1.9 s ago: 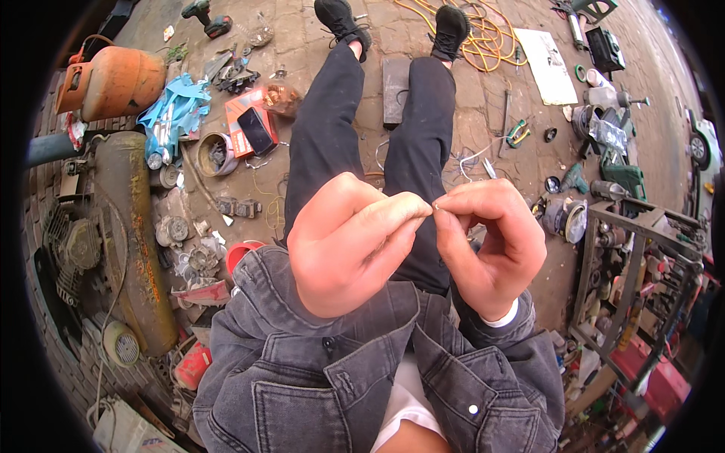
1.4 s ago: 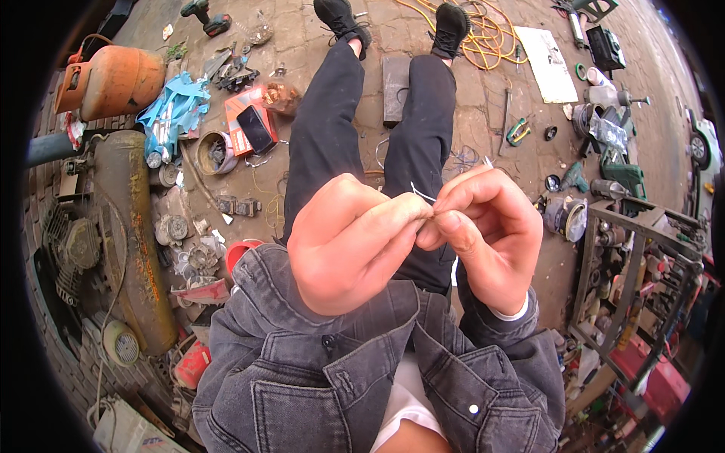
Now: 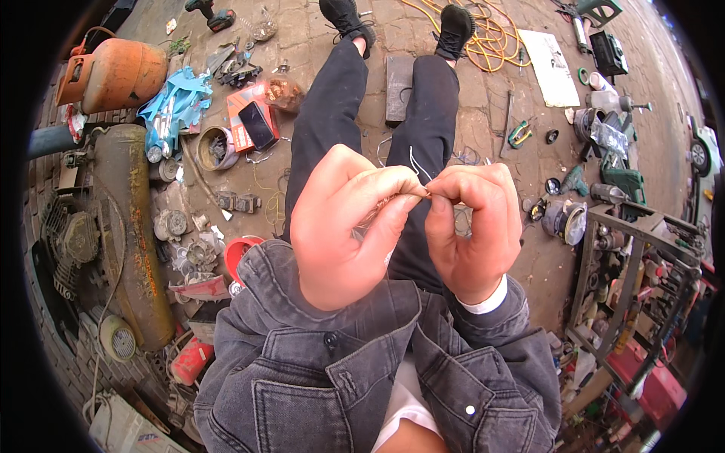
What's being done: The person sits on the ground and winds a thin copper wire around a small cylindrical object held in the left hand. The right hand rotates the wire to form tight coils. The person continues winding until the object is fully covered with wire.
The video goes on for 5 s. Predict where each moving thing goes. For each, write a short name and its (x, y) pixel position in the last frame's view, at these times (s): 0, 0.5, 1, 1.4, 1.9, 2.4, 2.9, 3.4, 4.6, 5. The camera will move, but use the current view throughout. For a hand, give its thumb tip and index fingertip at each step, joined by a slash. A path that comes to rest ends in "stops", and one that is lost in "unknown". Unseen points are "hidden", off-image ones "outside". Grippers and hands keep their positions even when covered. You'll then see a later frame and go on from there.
copper wire bundle with a white insulated end: (372, 215) (381, 207) (380, 208) (384, 211) (390, 214) (387, 213) (384, 212) (382, 211) (384, 216) (374, 216)
left hand: (404, 199)/(413, 177) (400, 201)/(410, 186) (399, 196)/(415, 178) (412, 201)/(423, 180) (414, 201)/(424, 181) (414, 196)/(420, 179) (412, 200)/(420, 185) (391, 193)/(399, 177) (400, 198)/(407, 176) (399, 192)/(400, 172)
right hand: (435, 184)/(440, 182) (468, 182)/(478, 167) (447, 199)/(452, 186) (451, 197)/(457, 179) (451, 202)/(452, 181) (444, 199)/(450, 186) (439, 198)/(447, 191) (459, 196)/(469, 175) (432, 197)/(434, 175) (429, 188)/(432, 167)

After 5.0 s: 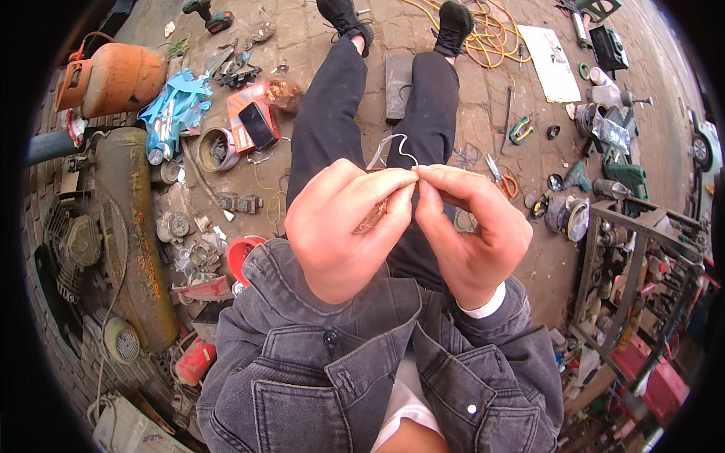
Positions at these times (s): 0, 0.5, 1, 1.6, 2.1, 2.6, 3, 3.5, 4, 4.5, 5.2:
copper wire bundle with a white insulated end: (373, 215) (368, 213) (373, 213) (377, 215) (375, 214) (381, 214) (386, 215) (392, 212) stops
left hand: (397, 191)/(398, 170) (385, 190)/(391, 173) (398, 193)/(402, 173) (399, 197)/(405, 178) (400, 192)/(405, 172) (407, 194)/(410, 179) (411, 192)/(422, 185) (405, 189)/(425, 188) (407, 190)/(424, 182) stops
right hand: (428, 186)/(430, 165) (474, 160)/(485, 151) (429, 191)/(436, 177) (438, 193)/(430, 165) (437, 186)/(433, 176) (428, 186)/(435, 173) (437, 184)/(439, 174) (440, 186)/(439, 173) (433, 188)/(439, 175) (454, 180)/(451, 171) (431, 184)/(443, 170)

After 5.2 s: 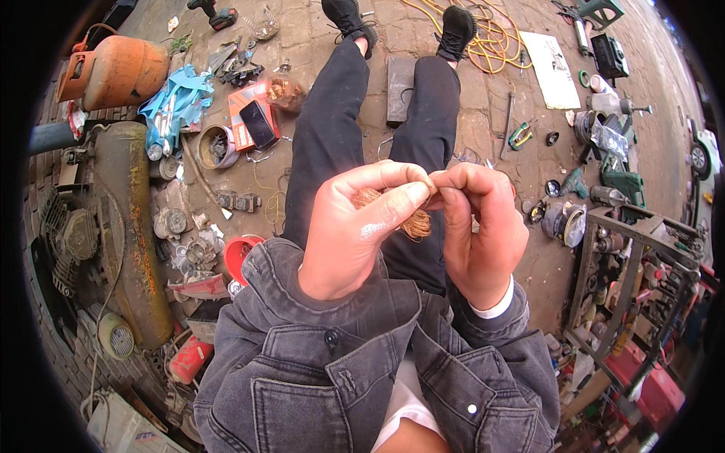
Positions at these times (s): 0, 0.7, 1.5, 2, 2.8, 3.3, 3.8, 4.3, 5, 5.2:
copper wire bundle with a white insulated end: (395, 214) (396, 214) (398, 223) (395, 215) (396, 233) (389, 224) (386, 224) (388, 228) (394, 240) (396, 243)
left hand: (415, 188)/(427, 184) (417, 196)/(427, 184) (417, 195)/(427, 192) (417, 193)/(427, 186) (428, 212)/(434, 200) (412, 199)/(418, 180) (414, 202)/(419, 183) (409, 201)/(415, 192) (404, 208)/(406, 193) (405, 219)/(408, 208)
right hand: (434, 186)/(446, 173) (444, 185)/(449, 173) (474, 182)/(475, 167) (446, 193)/(454, 183) (450, 209)/(454, 193) (443, 199)/(454, 189) (448, 195)/(451, 184) (477, 189)/(482, 174) (435, 207)/(432, 195) (436, 208)/(435, 201)

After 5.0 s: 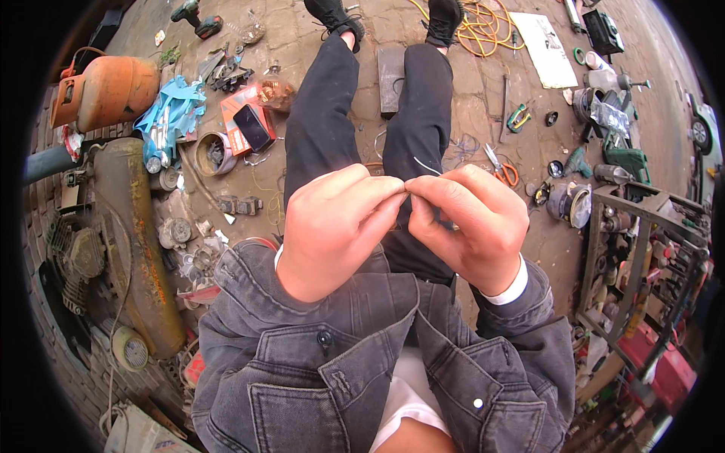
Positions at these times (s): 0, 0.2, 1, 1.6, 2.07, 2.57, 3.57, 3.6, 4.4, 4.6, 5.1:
copper wire bundle with a white insulated end: (386, 234) (388, 237) (362, 256) (337, 262) (352, 272) (363, 270) (384, 266) (385, 266) (371, 266) (373, 266) (395, 264)
left hand: (394, 201)/(395, 185) (397, 212)/(398, 200) (375, 246)/(382, 240) (362, 251)/(375, 240) (372, 252)/(387, 241) (364, 237)/(380, 218) (389, 241)/(404, 230) (388, 242)/(404, 230) (385, 234)/(390, 222) (385, 234)/(390, 222) (391, 224)/(404, 216)
right hand: (426, 197)/(421, 186) (429, 198)/(424, 191) (414, 214)/(412, 206) (499, 210)/(506, 177) (419, 239)/(411, 220) (407, 242)/(405, 225) (421, 213)/(432, 216) (431, 205)/(439, 212) (432, 218)/(426, 210) (427, 223)/(424, 213) (438, 212)/(440, 196)

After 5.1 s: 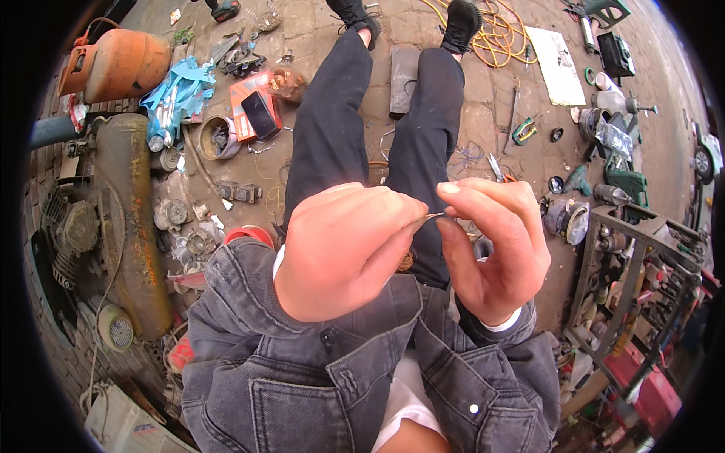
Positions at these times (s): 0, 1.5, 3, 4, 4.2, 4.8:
copper wire bundle with a white insulated end: (402, 259) (388, 258) (412, 225) (397, 214) (384, 220) (405, 209)
left hand: (401, 220)/(416, 213) (391, 215)/(398, 200) (425, 246)/(417, 190) (385, 214)/(414, 204) (371, 216)/(389, 216) (404, 218)/(418, 196)
right hand: (448, 212)/(454, 195) (420, 230)/(423, 181) (442, 202)/(429, 201) (446, 217)/(440, 206) (476, 199)/(475, 175) (416, 224)/(428, 202)

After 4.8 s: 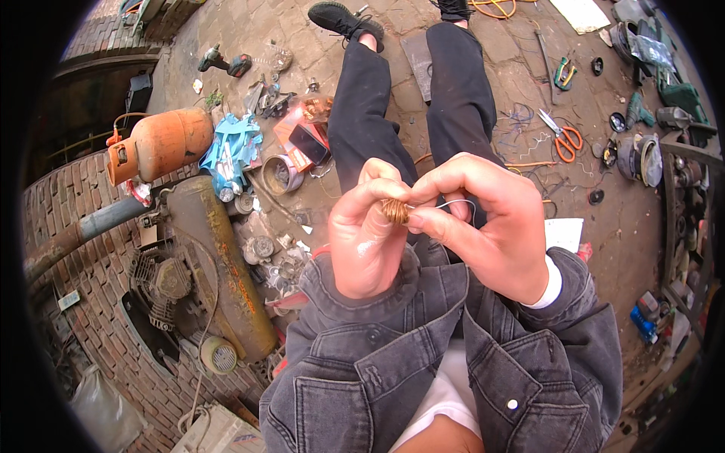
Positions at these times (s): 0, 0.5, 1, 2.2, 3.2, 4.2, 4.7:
copper wire bundle with a white insulated end: (395, 211) (402, 227) (406, 263) (405, 285) (407, 278) (396, 282) (412, 283)
left hand: (389, 221)/(404, 195) (422, 236)/(400, 203) (398, 248)/(398, 241) (411, 269)/(401, 262) (408, 266)/(398, 252) (408, 265)/(391, 263) (413, 268)/(402, 262)
right hand: (417, 220)/(419, 196) (421, 224)/(425, 211) (423, 243)/(423, 230) (424, 261)/(415, 255) (420, 255)/(416, 242) (428, 262)/(425, 250) (429, 264)/(424, 254)

